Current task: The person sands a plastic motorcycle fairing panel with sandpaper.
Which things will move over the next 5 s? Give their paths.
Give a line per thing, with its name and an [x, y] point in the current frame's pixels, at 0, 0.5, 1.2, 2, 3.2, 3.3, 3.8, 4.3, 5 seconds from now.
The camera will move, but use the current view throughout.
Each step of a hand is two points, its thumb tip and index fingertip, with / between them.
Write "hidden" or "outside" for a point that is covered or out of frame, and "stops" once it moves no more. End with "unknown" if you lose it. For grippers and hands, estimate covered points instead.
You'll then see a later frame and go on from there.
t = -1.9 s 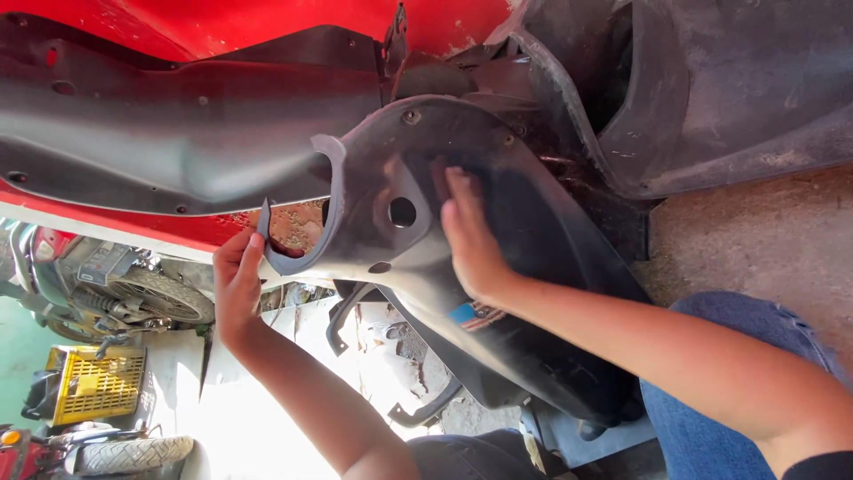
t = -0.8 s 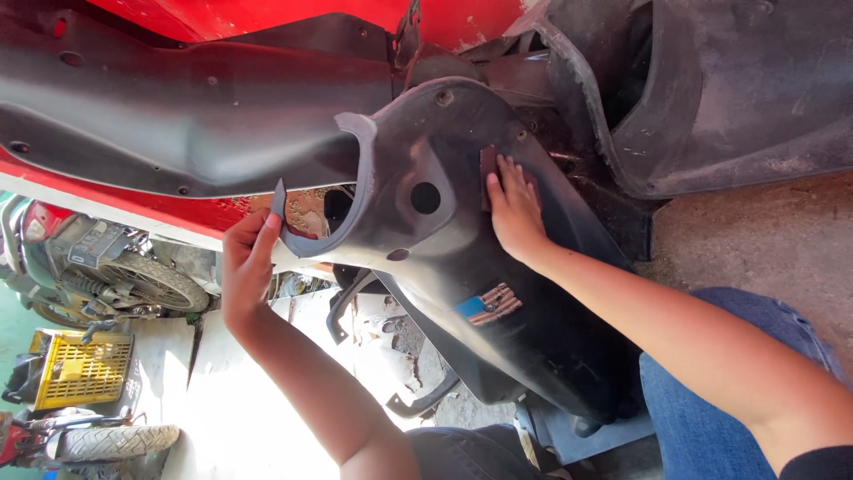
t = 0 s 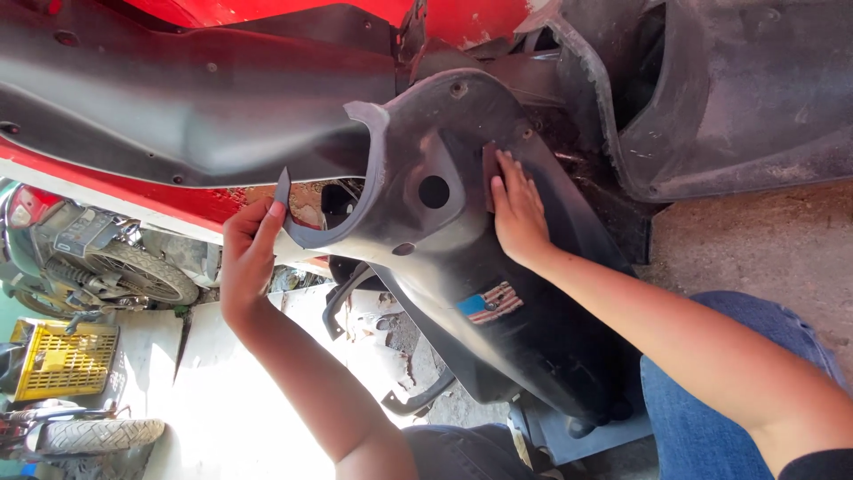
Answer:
reddish-brown sandpaper sheet: [492, 176] [504, 174] [511, 176] [484, 176] [474, 225] [470, 242] [464, 241] [454, 208] [420, 218]
left hand: [279, 204]/[291, 219] [281, 204]/[295, 216] [288, 200]/[301, 211] [289, 196]/[303, 205] [289, 195]/[305, 216] [289, 197]/[306, 215] [285, 197]/[302, 211] [287, 197]/[296, 224] [289, 190]/[290, 227]
right hand: [495, 181]/[496, 152] [501, 182]/[509, 156] [510, 181]/[515, 158] [495, 186]/[486, 149] [469, 282]/[442, 246] [470, 290]/[437, 261] [469, 302]/[430, 272] [438, 283]/[398, 259] [405, 289]/[364, 256]

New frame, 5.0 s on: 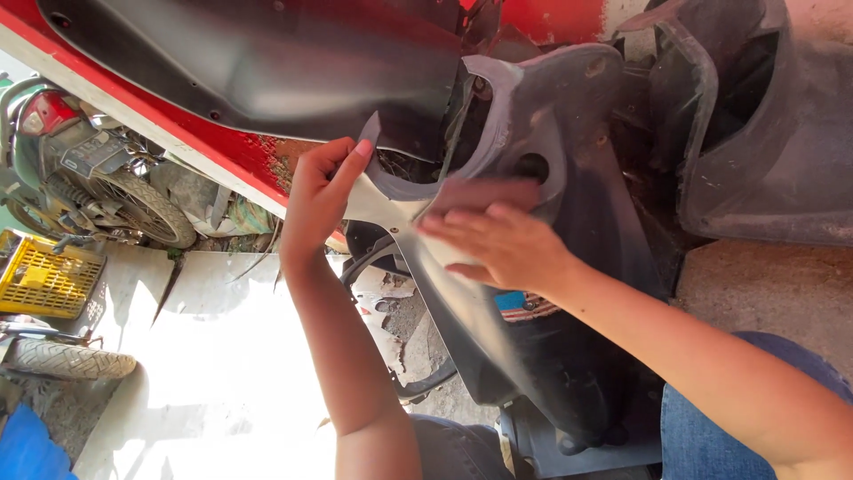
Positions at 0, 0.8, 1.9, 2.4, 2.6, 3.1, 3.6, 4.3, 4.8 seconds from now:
reddish-brown sandpaper sheet: [482, 200] [474, 152] [460, 165] [483, 157] [449, 202] [489, 180] [503, 158] [613, 23] [578, 44]
black fairing panel with flag sticker: [530, 253] [523, 259] [516, 266] [513, 265] [512, 264] [515, 266] [521, 264] [520, 262] [535, 245]
left hand: [365, 143]/[355, 181] [362, 142]/[354, 175] [364, 146]/[353, 180] [362, 146]/[354, 180] [363, 145]/[352, 179] [364, 147]/[357, 178] [363, 146]/[356, 178] [361, 146]/[352, 179] [360, 134]/[366, 156]
right hand: [448, 269]/[422, 225] [466, 219]/[456, 136] [448, 192]/[458, 132] [441, 231]/[433, 155] [414, 283]/[407, 197] [457, 237]/[451, 168] [463, 216]/[457, 148] [629, 7]/outside [611, 88]/[564, 26]

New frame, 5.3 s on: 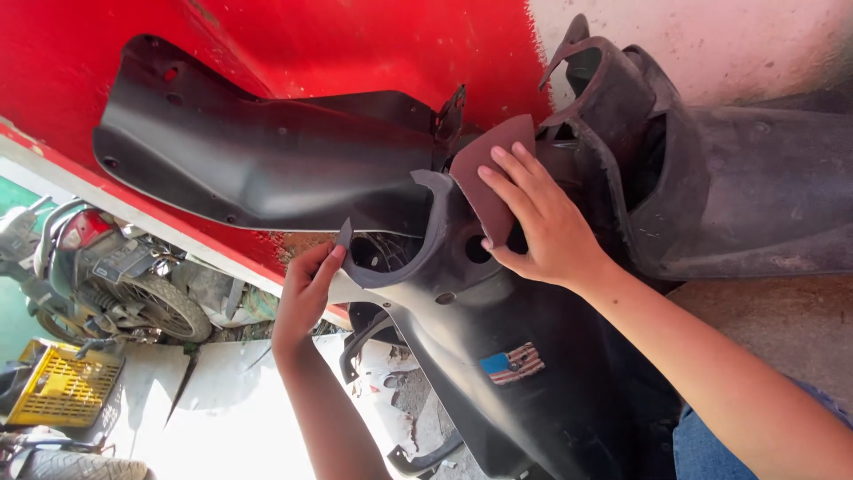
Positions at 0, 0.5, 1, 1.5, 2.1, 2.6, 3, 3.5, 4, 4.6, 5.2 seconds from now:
reddish-brown sandpaper sheet: [496, 176] [476, 187] [490, 173] [534, 158] [518, 165] [521, 167] [512, 168] [489, 172] [460, 182] [478, 187] [456, 191]
left hand: [341, 249]/[354, 258] [348, 252]/[357, 268] [345, 253]/[353, 270] [347, 250]/[350, 268] [343, 249]/[348, 262] [342, 250]/[345, 267] [344, 254]/[348, 272] [348, 254]/[348, 275] [346, 253]/[351, 272] [347, 257]/[350, 277] [347, 257]/[348, 279]
right hand: [489, 239]/[483, 170] [476, 192]/[461, 157] [509, 161]/[493, 147] [548, 145]/[511, 160] [543, 145]/[505, 163] [540, 143]/[510, 165] [529, 135]/[505, 164] [519, 137]/[483, 161] [467, 170]/[455, 159] [443, 237]/[449, 175] [436, 212]/[440, 181]

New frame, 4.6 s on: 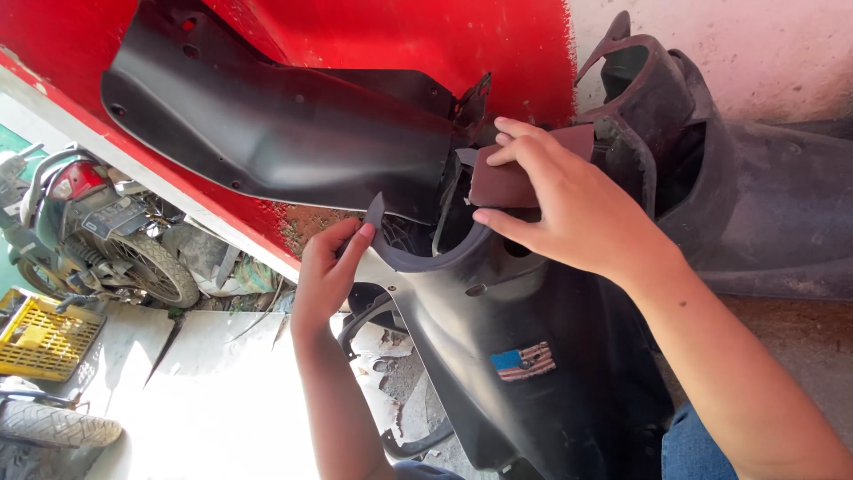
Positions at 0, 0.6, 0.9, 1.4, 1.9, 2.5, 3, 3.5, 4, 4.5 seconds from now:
reddish-brown sandpaper sheet: [526, 167] [501, 168] [510, 152] [475, 212] [483, 189] [481, 171] [469, 222] [462, 220] [470, 235] [450, 264]
black fairing panel with flag sticker: [520, 315] [519, 316] [516, 318] [513, 320] [516, 317] [521, 315] [517, 315] [514, 320] [509, 321] [499, 324]
left hand: [367, 226]/[367, 248] [367, 226]/[364, 250] [366, 226]/[363, 250] [367, 226]/[362, 248] [368, 225]/[364, 248] [368, 224]/[366, 248] [368, 222]/[366, 246] [369, 222]/[361, 243] [352, 215]/[362, 234] [335, 212]/[362, 232]
right hand: [480, 217]/[495, 149] [475, 189]/[484, 155] [486, 172]/[487, 148] [466, 247]/[468, 223] [470, 205]/[455, 164] [475, 189]/[464, 148] [447, 259]/[430, 213] [430, 281]/[428, 214] [448, 307]/[419, 232] [451, 314]/[403, 264]

